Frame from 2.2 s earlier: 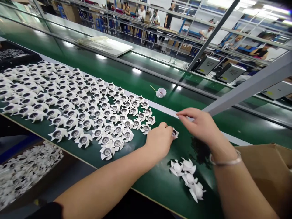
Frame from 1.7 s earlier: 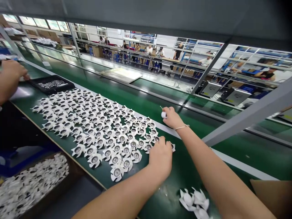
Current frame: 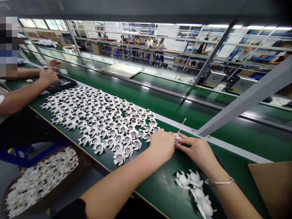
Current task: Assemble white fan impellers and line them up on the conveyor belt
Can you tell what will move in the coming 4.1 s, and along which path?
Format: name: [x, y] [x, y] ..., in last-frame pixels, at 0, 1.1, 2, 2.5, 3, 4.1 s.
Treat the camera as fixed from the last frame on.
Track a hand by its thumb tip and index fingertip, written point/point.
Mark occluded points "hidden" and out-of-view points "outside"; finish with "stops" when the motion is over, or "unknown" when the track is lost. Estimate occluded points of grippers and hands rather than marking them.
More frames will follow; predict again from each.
white round fan housing with wire: [177, 139] [194, 137] [192, 142] [179, 144] [138, 92] [138, 92]
left hand: [173, 146]/[174, 141] [188, 147]/[190, 136] [185, 146]/[190, 130] [185, 143]/[185, 130] [187, 143]/[186, 133] [182, 156]/[184, 159]
right hand: [176, 146]/[173, 140] [193, 148]/[192, 135] [190, 148]/[193, 137] [181, 154]/[187, 153] [203, 141]/[204, 130] [200, 162]/[197, 161]

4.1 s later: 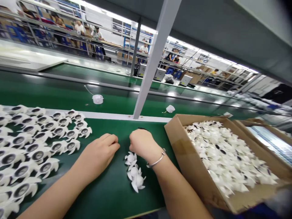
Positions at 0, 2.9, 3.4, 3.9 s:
white round fan housing with wire: [170, 109] [132, 105] [137, 117] [117, 140]
left hand: [114, 148]/[119, 150] [113, 147]/[116, 135] [113, 139]/[111, 130] [114, 137]/[113, 134]
right hand: [133, 144]/[132, 144] [134, 105]/[135, 101] [134, 118]/[135, 112] [116, 149]/[114, 149]

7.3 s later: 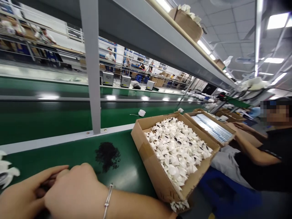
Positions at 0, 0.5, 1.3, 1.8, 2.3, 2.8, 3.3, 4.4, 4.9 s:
white round fan housing with wire: [142, 113] [142, 113] [126, 113] [115, 114] [48, 178] [55, 178] [56, 166] hidden [56, 172]
white fan impeller: hidden hidden [59, 189] [53, 192] [46, 194] [49, 187] hidden hidden hidden

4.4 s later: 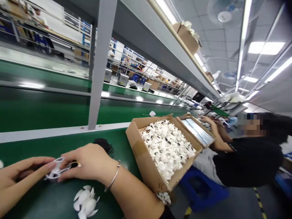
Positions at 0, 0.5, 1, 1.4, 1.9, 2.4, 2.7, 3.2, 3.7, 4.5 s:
white round fan housing with wire: hidden [46, 165] outside stops
white fan impeller: [85, 197] [85, 197] [90, 190] [64, 174] [57, 182] [56, 183] [54, 184] [52, 183] [54, 181] [58, 174]
white fan impeller: [88, 209] [86, 208] [85, 206] [65, 202] [35, 196] [24, 199] hidden hidden hidden hidden

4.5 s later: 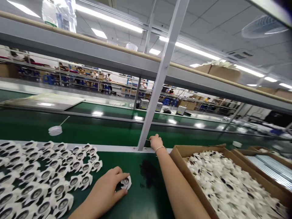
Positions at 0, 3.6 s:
left hand: [126, 190]/[131, 176] [128, 181]/[132, 180]
right hand: [150, 139]/[152, 137] [149, 165]/[146, 169]

